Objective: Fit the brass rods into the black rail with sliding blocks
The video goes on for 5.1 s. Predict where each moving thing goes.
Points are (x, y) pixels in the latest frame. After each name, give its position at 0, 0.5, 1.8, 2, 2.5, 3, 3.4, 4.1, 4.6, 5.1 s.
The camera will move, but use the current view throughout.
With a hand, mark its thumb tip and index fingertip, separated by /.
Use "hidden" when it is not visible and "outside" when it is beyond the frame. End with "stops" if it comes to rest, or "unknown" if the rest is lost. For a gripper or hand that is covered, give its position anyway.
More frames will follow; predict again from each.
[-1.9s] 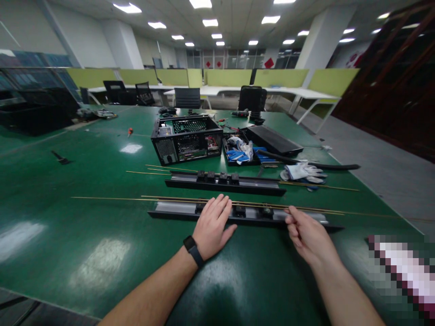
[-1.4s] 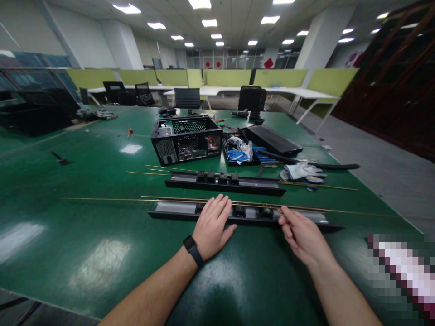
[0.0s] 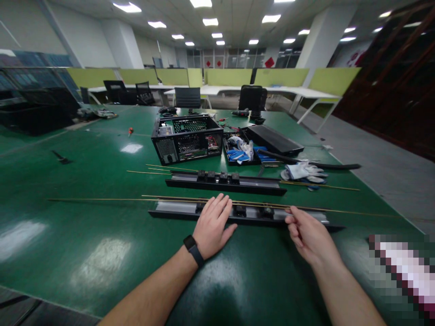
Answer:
long thin brass rod: (224, 205) (221, 204) (219, 203) (230, 203) (237, 204) (250, 206) (262, 207) (279, 207) (291, 208) (304, 210)
right hand: (288, 205)/(288, 210) (280, 206)/(280, 210) (291, 205)/(289, 211) (306, 205)/(304, 211) (305, 207)/(304, 211) (311, 206)/(308, 211) (306, 205)/(306, 211) (302, 206)/(299, 211) (299, 205)/(298, 211) (297, 205)/(295, 211)

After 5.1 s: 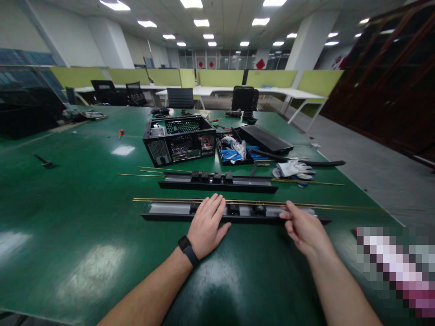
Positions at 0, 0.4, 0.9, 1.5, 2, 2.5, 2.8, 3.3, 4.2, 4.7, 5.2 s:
long thin brass rod: (294, 206) (305, 206) (316, 206) (327, 208) (335, 207) (342, 208) (349, 208) (349, 208) (338, 207) (334, 207) (324, 206)
right hand: (287, 202)/(286, 207) (292, 202)/(292, 207) (289, 201)/(289, 207) (289, 202)/(289, 207) (289, 201)/(290, 207) (292, 201)/(294, 207) (297, 202)/(298, 207) (296, 203)/(297, 207) (296, 205)/(295, 206) (294, 205)/(292, 206) (287, 204)/(286, 208)

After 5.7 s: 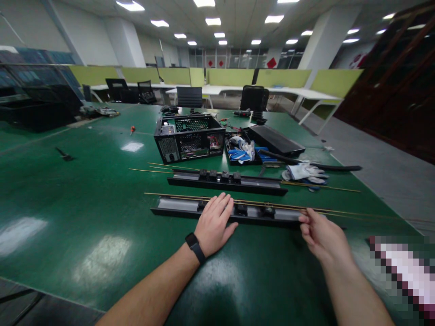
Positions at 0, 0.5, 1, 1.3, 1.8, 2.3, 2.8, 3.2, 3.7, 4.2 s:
long thin brass rod: (330, 212) (309, 211) (282, 207) (279, 207) (254, 205) (242, 203) (234, 204) (232, 203) (224, 202) (236, 204)
right hand: (304, 208)/(303, 212) (295, 206)/(297, 212) (285, 205)/(285, 211) (298, 206)/(298, 210) (288, 206)/(287, 210) stops

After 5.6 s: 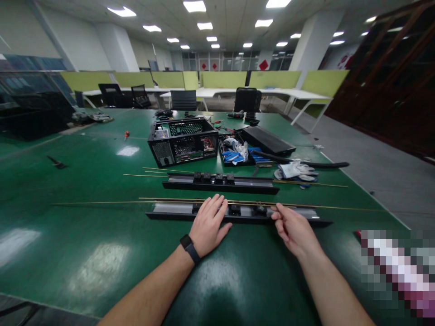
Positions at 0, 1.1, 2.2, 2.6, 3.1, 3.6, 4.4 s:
long thin brass rod: (224, 204) (232, 203) (252, 203) (260, 204) (268, 204) (278, 206) (292, 206)
right hand: (277, 203)/(275, 207) (293, 201)/(293, 207) (287, 201)/(286, 207) stops

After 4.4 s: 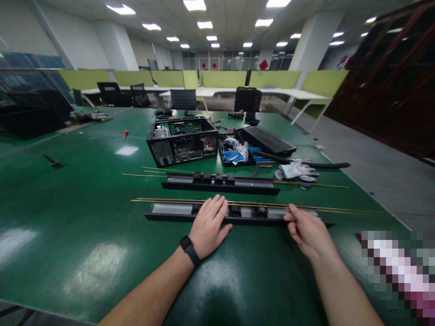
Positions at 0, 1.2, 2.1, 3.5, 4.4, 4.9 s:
long thin brass rod: (294, 208) (313, 209) (331, 210) (356, 209) (365, 209) (370, 209)
right hand: (290, 203)/(291, 210) (293, 203)/(293, 209) (293, 204)/(293, 209) (307, 205)/(310, 211) unknown

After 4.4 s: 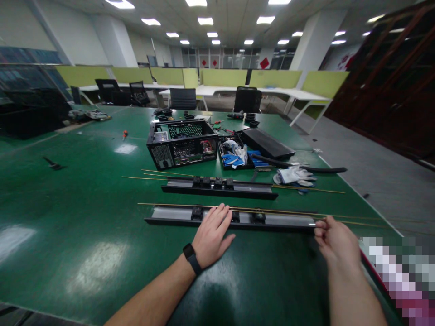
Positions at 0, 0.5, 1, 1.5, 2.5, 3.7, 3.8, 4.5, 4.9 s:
long thin brass rod: (358, 218) (362, 218) (348, 216) (336, 216) (312, 218) (273, 213) (271, 213) (251, 212) (240, 212)

